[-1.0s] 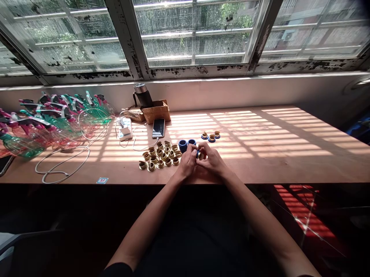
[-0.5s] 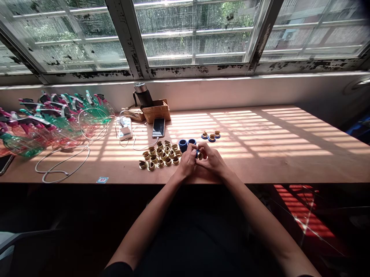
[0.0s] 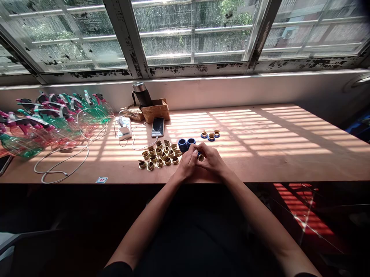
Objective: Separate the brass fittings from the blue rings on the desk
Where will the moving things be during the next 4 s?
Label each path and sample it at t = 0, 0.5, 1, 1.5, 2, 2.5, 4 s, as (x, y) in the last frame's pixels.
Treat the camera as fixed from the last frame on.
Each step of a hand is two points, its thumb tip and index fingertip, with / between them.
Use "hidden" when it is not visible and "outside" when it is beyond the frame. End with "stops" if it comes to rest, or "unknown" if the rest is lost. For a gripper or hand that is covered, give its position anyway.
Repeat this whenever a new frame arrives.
brass fitting: (200, 156) (200, 154) (198, 153) (199, 150) (196, 150) (187, 141) (165, 138)
blue ring: (198, 155) (198, 154) (198, 153) (198, 150) (203, 153) (213, 144) (189, 148)
left hand: (197, 150)/(200, 152) (196, 149)/(200, 150) (197, 149)/(199, 151) (195, 146)/(196, 147) (192, 145)/(192, 149) (193, 143)/(184, 136) (162, 134)/(165, 136)
right hand: (195, 159)/(199, 154) (195, 159)/(195, 150) (197, 159)/(196, 150) (195, 158)/(196, 147) (195, 156)/(204, 153) (204, 142)/(213, 139) (179, 148)/(181, 139)

